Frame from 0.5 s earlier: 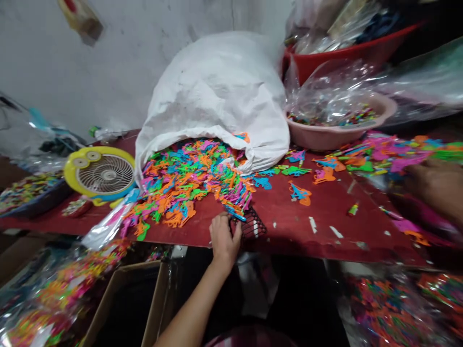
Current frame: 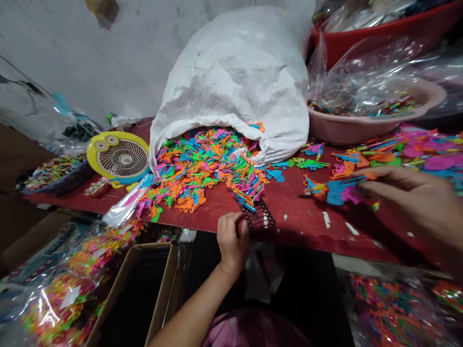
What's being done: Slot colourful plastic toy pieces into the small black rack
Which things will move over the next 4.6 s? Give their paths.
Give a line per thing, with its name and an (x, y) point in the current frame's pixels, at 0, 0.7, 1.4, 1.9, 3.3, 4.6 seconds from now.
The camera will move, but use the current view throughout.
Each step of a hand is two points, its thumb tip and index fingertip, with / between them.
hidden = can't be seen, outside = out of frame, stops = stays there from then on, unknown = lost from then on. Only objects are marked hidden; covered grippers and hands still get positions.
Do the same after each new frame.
bunch of colourful plastic toy pieces: (339, 190) (272, 218) (285, 197) (270, 193) (265, 192) hidden
left hand: (246, 222)/(245, 214) (267, 222)/(271, 222) (244, 207)/(249, 196) (245, 196)/(249, 184) (264, 192)/(260, 193) (260, 187)/(254, 188)
right hand: (345, 190)/(345, 185) (286, 226)/(271, 214) (278, 203)/(276, 198) (267, 198)/(267, 193) (262, 200)/(264, 202) (258, 198)/(258, 199)

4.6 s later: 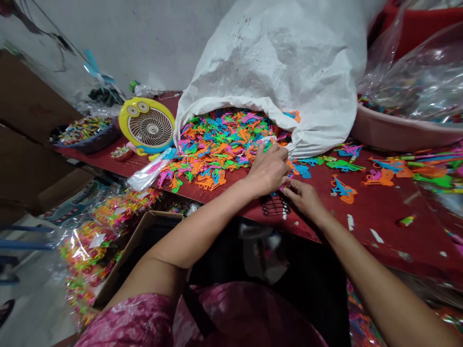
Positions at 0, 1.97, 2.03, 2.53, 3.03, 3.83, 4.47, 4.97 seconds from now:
small black plastic rack: (275, 203) (270, 203) (269, 202) (274, 198) (268, 194) (259, 189) (293, 206) (292, 200)
left hand: (292, 178)/(284, 178) (287, 175)/(280, 179) (285, 176)/(278, 179) (282, 177)/(273, 175) unknown
right hand: (282, 189)/(281, 190) (275, 189)/(274, 190) (275, 189)/(274, 190) (297, 204)/(293, 198) (299, 213)/(292, 215) (294, 213)/(289, 214) (312, 215)/(303, 204) (375, 222)/(353, 207)

